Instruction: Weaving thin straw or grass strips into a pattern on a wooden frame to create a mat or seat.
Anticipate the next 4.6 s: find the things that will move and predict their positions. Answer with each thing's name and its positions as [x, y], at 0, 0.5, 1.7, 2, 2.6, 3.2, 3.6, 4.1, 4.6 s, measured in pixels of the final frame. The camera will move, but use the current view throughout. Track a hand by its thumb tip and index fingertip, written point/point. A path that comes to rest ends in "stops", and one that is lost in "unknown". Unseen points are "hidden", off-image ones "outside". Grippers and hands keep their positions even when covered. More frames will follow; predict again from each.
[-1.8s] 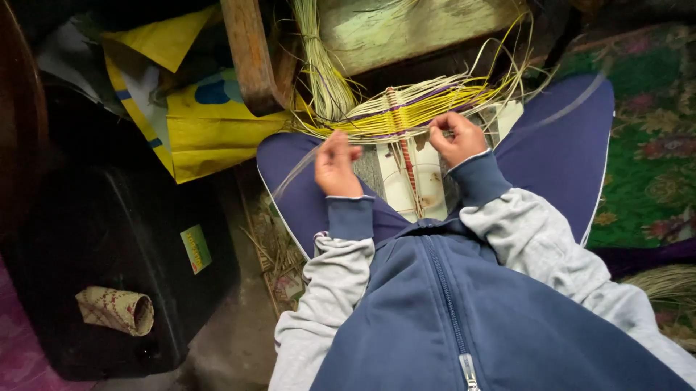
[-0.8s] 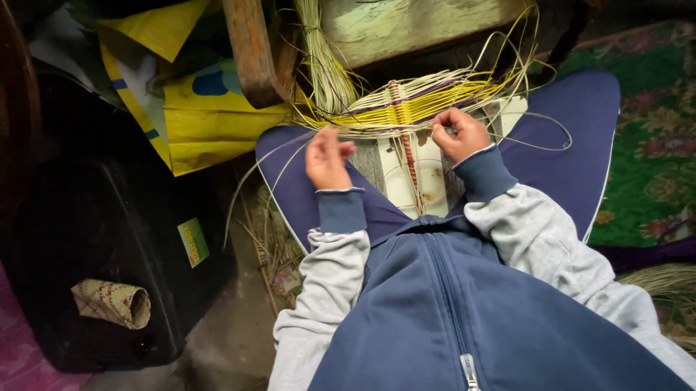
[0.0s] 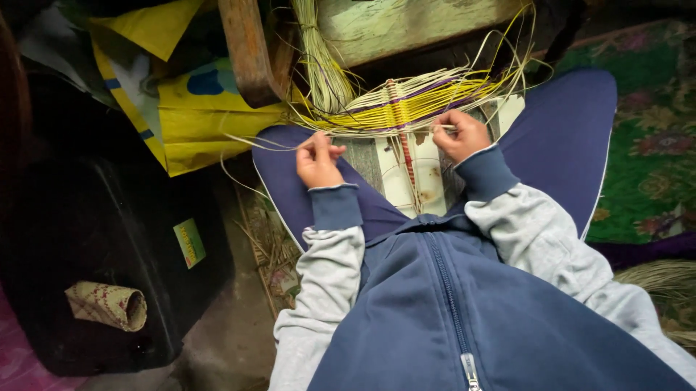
thin pale straw strips: [386, 133] [387, 130] [388, 128] [398, 121] [388, 133] [398, 126] stops
left hand: [319, 134]/[319, 138] [320, 131]/[320, 134] [309, 131]/[309, 131] [363, 123]/[362, 128] [372, 131]/[371, 131] [405, 131]/[401, 123] [363, 124]/[363, 127] stops
right hand: [432, 131]/[434, 126] [438, 126]/[452, 94] [472, 100]/[469, 89] [440, 108]/[439, 119] [395, 136]/[393, 131] [404, 133]/[404, 131] [411, 129]/[412, 129] [427, 116]/[424, 122] [418, 117]/[418, 121]

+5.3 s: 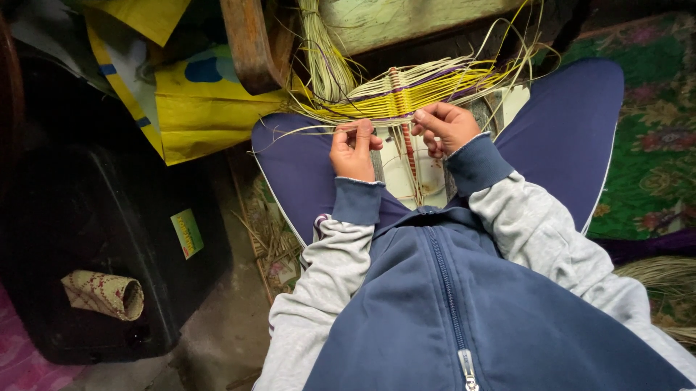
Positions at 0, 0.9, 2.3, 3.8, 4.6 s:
left hand: [365, 120]/[366, 125] [397, 126]/[393, 124] [388, 127]/[385, 125] [388, 129]/[389, 126] [390, 129]/[392, 127]
right hand: [420, 114]/[420, 117] [403, 119]/[403, 120] [404, 127]/[403, 125] [455, 111]/[448, 75] [438, 110]/[431, 88]

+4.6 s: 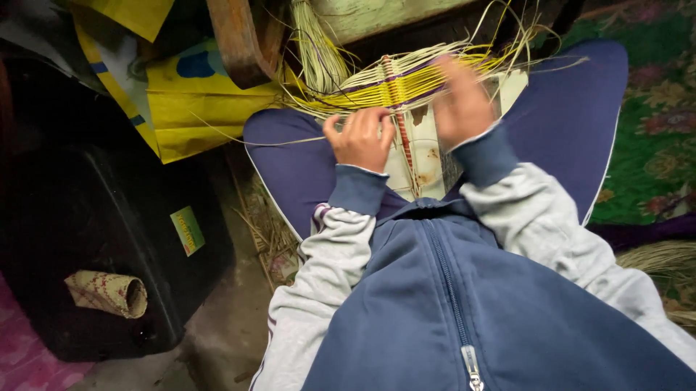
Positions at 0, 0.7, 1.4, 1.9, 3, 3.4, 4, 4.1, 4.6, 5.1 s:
thin pale straw strips: [405, 109] [431, 97] [451, 93] [448, 99] [428, 101] [426, 102] [423, 105] [421, 107] [415, 117] [416, 113]
left hand: [387, 114]/[389, 111] [363, 112]/[365, 109] [377, 113]/[377, 113] [397, 115]/[396, 114] [393, 114]/[395, 109] [395, 113]/[395, 112] [407, 119]/[394, 91] [412, 122]/[410, 109] [404, 121]/[398, 110] [386, 125]/[390, 122]
right hand: [438, 92]/[430, 68] [485, 74]/[486, 70] [449, 82]/[453, 84] [407, 116]/[411, 118] [440, 100]/[442, 103] [439, 96]/[436, 96] [434, 106]/[435, 104] [432, 108]/[434, 106] [417, 121]/[415, 116] [427, 113]/[433, 113]

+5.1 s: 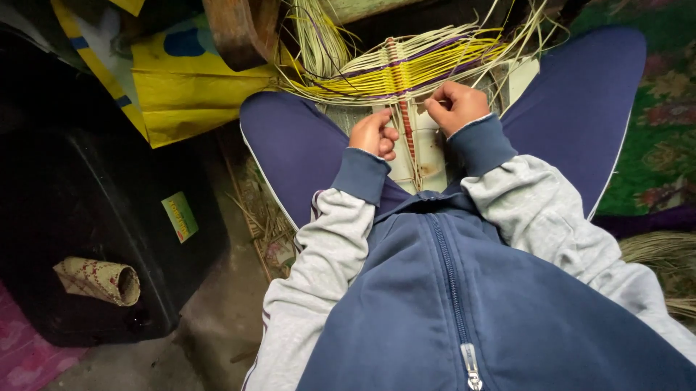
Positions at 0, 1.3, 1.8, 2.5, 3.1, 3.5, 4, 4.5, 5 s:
left hand: [384, 115]/[388, 112] [403, 118]/[402, 117] [400, 122]/[401, 112] [398, 125]/[401, 117] [404, 108]/[400, 113] [398, 107]/[397, 112] [406, 102]/[398, 112] [396, 109]/[395, 113] [392, 108]/[391, 112]
right hand: [427, 104]/[433, 103] [426, 110]/[429, 112] [420, 109]/[421, 112] [417, 108]/[422, 107] [412, 108]/[416, 106] [414, 106]/[419, 103] [414, 104]/[418, 102] [412, 104]/[418, 103] [408, 101]/[412, 107]

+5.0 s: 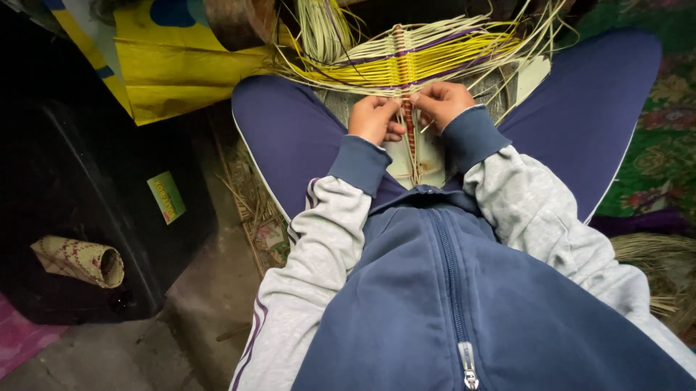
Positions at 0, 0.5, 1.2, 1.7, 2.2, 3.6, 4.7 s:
left hand: [396, 103]/[394, 107] [394, 98]/[395, 101] [394, 98]/[396, 105] [389, 102]/[392, 101] [396, 109]/[397, 106] [363, 103]/[359, 108] [351, 108]/[342, 101]
right hand: [413, 97]/[417, 103] [403, 94]/[413, 108] [409, 104]/[423, 104] [398, 101]/[417, 100] [410, 103]/[420, 101] [421, 103]/[424, 103] [440, 94]/[443, 86]

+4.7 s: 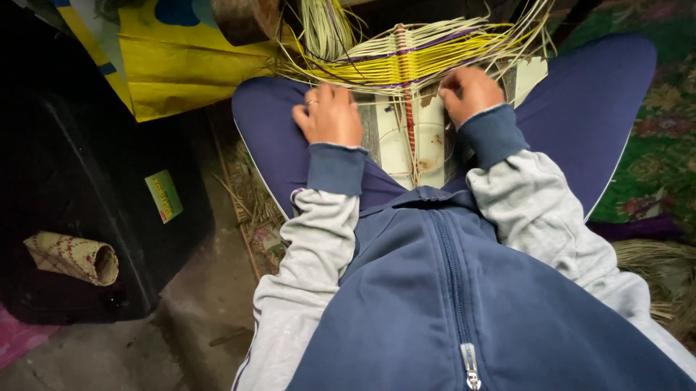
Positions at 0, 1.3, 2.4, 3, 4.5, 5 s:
left hand: [356, 107]/[346, 100] [379, 104]/[390, 107] [358, 103]/[371, 105] [364, 94]/[384, 102] [399, 101]/[396, 107] [384, 98]/[383, 103]
right hand: [444, 95]/[447, 88] [431, 98]/[431, 102] [441, 91]/[440, 97] [431, 92]/[432, 96] stops

